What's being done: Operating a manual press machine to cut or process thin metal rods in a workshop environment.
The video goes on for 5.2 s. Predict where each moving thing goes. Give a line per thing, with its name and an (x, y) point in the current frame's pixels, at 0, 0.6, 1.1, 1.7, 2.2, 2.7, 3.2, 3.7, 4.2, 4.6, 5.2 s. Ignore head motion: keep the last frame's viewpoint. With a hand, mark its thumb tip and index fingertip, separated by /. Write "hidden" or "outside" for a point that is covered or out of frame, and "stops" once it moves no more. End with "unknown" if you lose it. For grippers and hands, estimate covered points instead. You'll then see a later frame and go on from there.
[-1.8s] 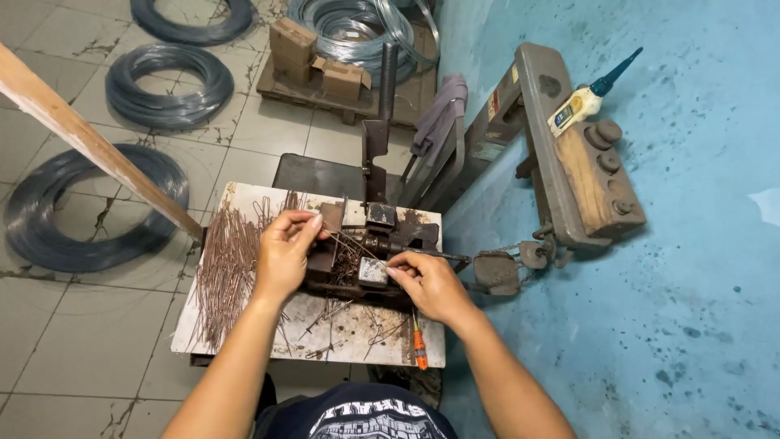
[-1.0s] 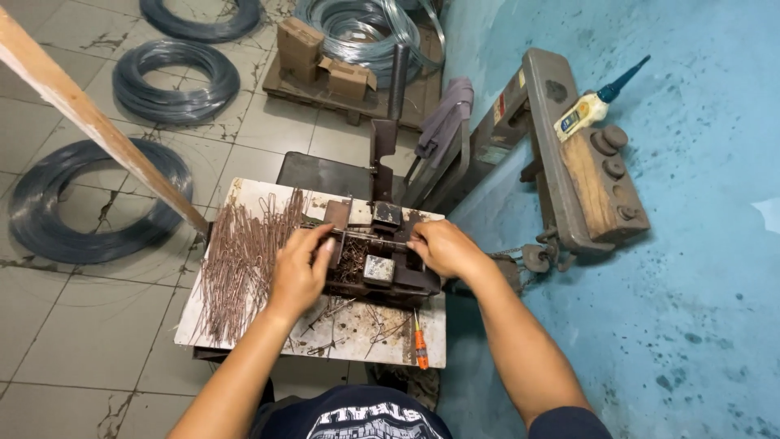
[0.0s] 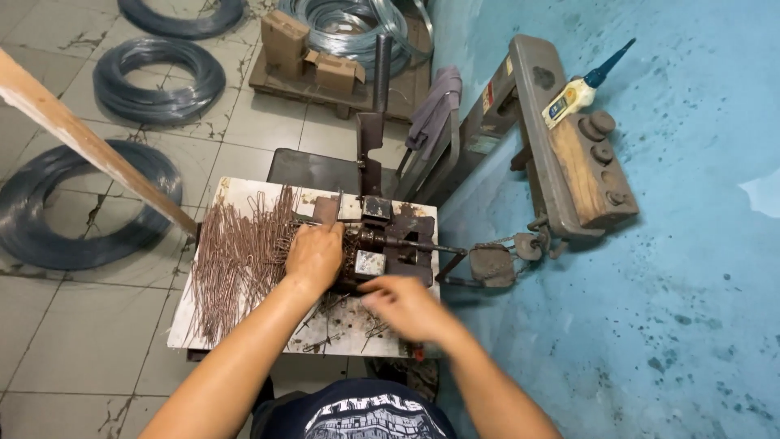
black press lever with clamp plate: (378, 113) (378, 113) (378, 113) (379, 112) (375, 259) (379, 267) stops
metal crank handle: (451, 265) (445, 259) (441, 254) (447, 289) (460, 212) (439, 258) (438, 261) (438, 257) stops
left hand: (336, 244)/(339, 241) (332, 242)/(340, 230) (331, 255)/(347, 218) (410, 79)/(380, 49) (400, 316)/(387, 314) (399, 330)/(386, 330) (400, 326)/(386, 328) (294, 283)/(301, 265) (314, 257)/(305, 257) (297, 266)/(302, 258) (302, 259)/(298, 257)
right hand: (368, 304)/(362, 293) (438, 274)/(447, 278) (435, 273)/(440, 279) (454, 345)/(450, 310) (486, 188)/(491, 175) (435, 278)/(442, 274) (436, 289)/(437, 287) (438, 282)/(440, 282) (435, 286)/(438, 285) (435, 280)/(441, 278) (436, 276)/(440, 273)

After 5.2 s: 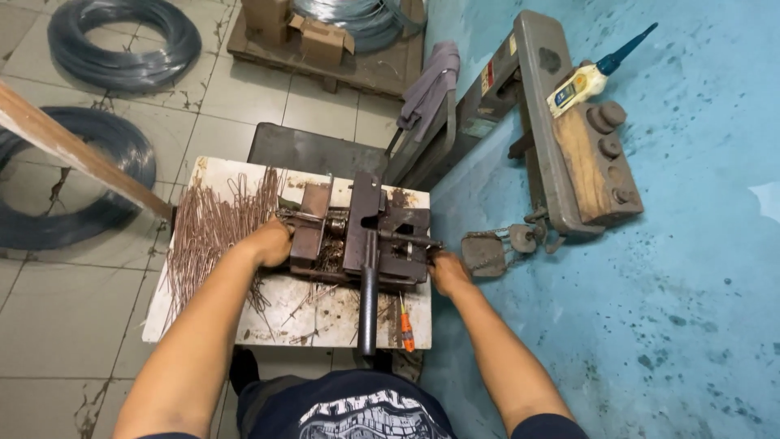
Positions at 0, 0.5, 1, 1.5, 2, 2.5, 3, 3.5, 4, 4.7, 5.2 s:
metal crank handle: (435, 250) (434, 249) (434, 250) (436, 253) (436, 254) (436, 254) (436, 259) (449, 279) (438, 231) (450, 206) (450, 283)
left hand: (289, 250)/(285, 247) (294, 238)/(281, 239) (286, 248)/(282, 246) (278, 250)/(282, 247) (284, 253)/(285, 244) (268, 226)/(274, 216) (389, 337)/(390, 334) (382, 337)/(375, 340) stops
right hand: (429, 268)/(433, 264) (428, 271)/(433, 270) (429, 273)/(433, 271) (430, 279)/(433, 277) (426, 281)/(428, 277) (428, 282)/(429, 277) (425, 292)/(429, 288) (472, 333)/(465, 322) (436, 230)/(434, 230) (469, 177)/(472, 162) (467, 339)/(467, 327)

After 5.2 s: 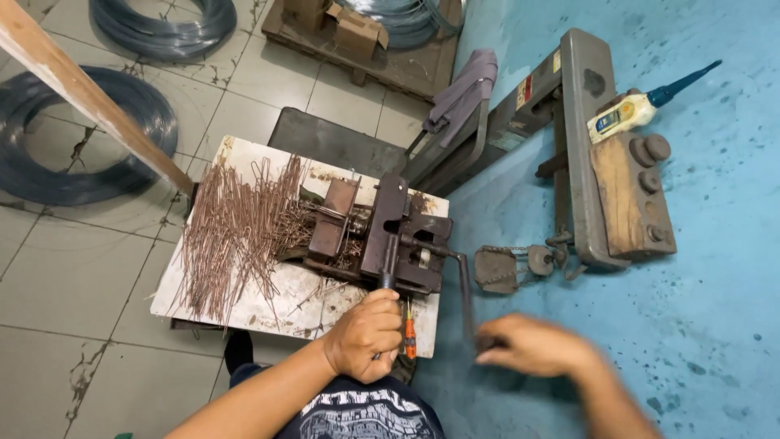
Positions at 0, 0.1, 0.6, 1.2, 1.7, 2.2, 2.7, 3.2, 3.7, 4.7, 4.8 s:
black press lever with clamp plate: (389, 262) (388, 265) (390, 262) (390, 261) (391, 261) (402, 224) (417, 120) (413, 102) stops
metal crank handle: (467, 301) (495, 264) (451, 266) (476, 215) (448, 272) (488, 299) (466, 289) (461, 278) (460, 275) (468, 275) (468, 275)
left hand: (390, 350)/(385, 352) (392, 350)/(387, 352) (394, 349)/(388, 350) (398, 350)/(392, 349) (394, 350)/(390, 349) (466, 224)/(441, 244) (448, 99)/(430, 66) (329, 151)/(333, 142) (262, 260)/(256, 257) (335, 229)/(328, 212) (336, 226)/(327, 211)
right hand: (479, 361)/(478, 348) (525, 294)/(519, 284) (434, 296)/(436, 291) (494, 185)/(493, 177) (439, 291)/(436, 303) (507, 334)/(515, 360) (458, 313)/(460, 318) (450, 299)/(456, 301) (446, 302)/(455, 290) (395, 281)/(389, 271) (395, 278)/(392, 269)

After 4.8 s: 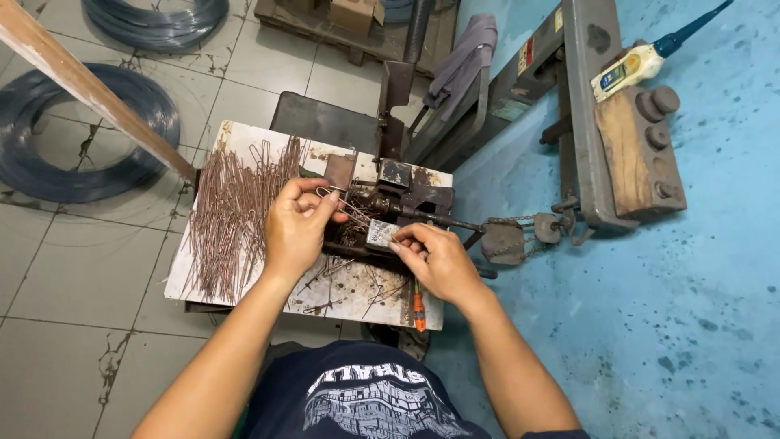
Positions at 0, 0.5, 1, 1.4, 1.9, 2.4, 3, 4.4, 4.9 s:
black press lever with clamp plate: (407, 67) (407, 67) (407, 67) (407, 67) (407, 67) (407, 67) (406, 77) (394, 237) (398, 234)
metal crank handle: (470, 240) (470, 240) (470, 240) (470, 240) (469, 230) (464, 208) (454, 256) (463, 266) (464, 207)
thin bent copper rod: (355, 215) (372, 203) (370, 206) hidden hidden hidden hidden hidden hidden
left hand: (335, 198)/(326, 184) (341, 204)/(341, 185) (359, 216)/(357, 198) (348, 212)/(356, 196) (349, 214)/(355, 195) (341, 221)/(371, 176) (436, 31)/outside (404, 313)/(397, 312) (408, 320)/(397, 315)
right hand: (398, 248)/(395, 239) (409, 210)/(410, 212) (387, 222)/(389, 219) (370, 266)/(360, 257) (456, 242)/(458, 224) (459, 237)/(465, 193) (441, 304)/(452, 261) (465, 327)/(463, 314) (465, 206)/(464, 207)

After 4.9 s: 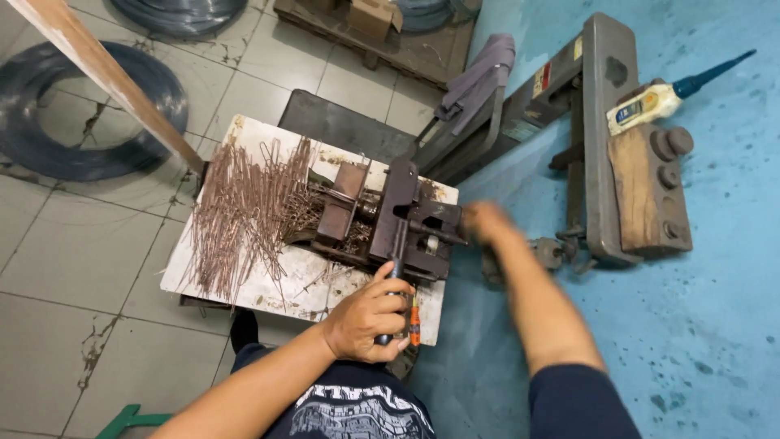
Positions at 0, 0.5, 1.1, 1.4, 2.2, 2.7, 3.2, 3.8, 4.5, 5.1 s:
black press lever with clamp plate: (399, 249) (396, 250) (398, 248) (397, 250) (397, 249) (398, 246) (413, 213) (421, 108) (426, 88) (426, 88)
metal crank handle: (466, 226) (503, 241) (461, 288) (501, 220) (506, 257) (465, 217) (481, 285) (480, 286) (474, 279) (475, 281)
left hand: (404, 339)/(393, 332) (399, 340)/(390, 333) (396, 339)/(390, 334) (399, 338)/(393, 334) (400, 336)/(392, 333) (401, 336)/(394, 331) (461, 274)/(439, 267) (440, 92)/(438, 58) (370, 219)/(363, 215) (365, 209)/(372, 217)
right hand: (467, 224)/(465, 225) (544, 255)/(543, 246) (452, 347)/(466, 342) (538, 218)/(545, 212) (526, 287)/(521, 282) (470, 204)/(470, 198) (471, 319)/(487, 348) (462, 304)/(478, 339) (456, 301)/(462, 321) (455, 304)/(462, 329)

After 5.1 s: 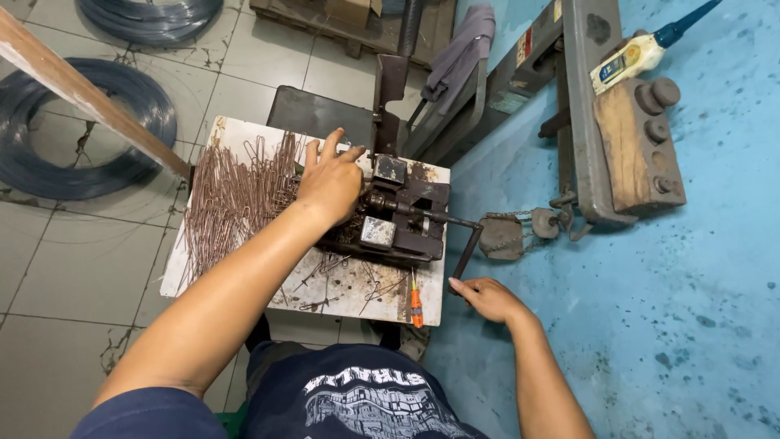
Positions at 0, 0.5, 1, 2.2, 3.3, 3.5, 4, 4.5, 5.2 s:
metal crank handle: (467, 254) (461, 246) (461, 233) (461, 233) (461, 233) (461, 233) (463, 225) (457, 201) (452, 258)
thin bent copper rod: hidden hidden hidden (340, 210) (356, 199) hidden hidden hidden hidden
left hand: (348, 190)/(356, 198) (259, 174)/(261, 164) (245, 226)/(240, 216) (305, 179)/(301, 170) (356, 206)/(351, 199) (348, 213)/(345, 199) (346, 217)/(344, 195) (337, 219)/(359, 168) outside
right hand: (451, 280)/(461, 304) (448, 273)/(458, 267) (439, 271)/(449, 251) (383, 255)/(380, 250) (350, 255)/(352, 253) (348, 272)/(346, 252) (449, 235)/(456, 233) (452, 229)/(460, 185) (449, 314)/(457, 310)

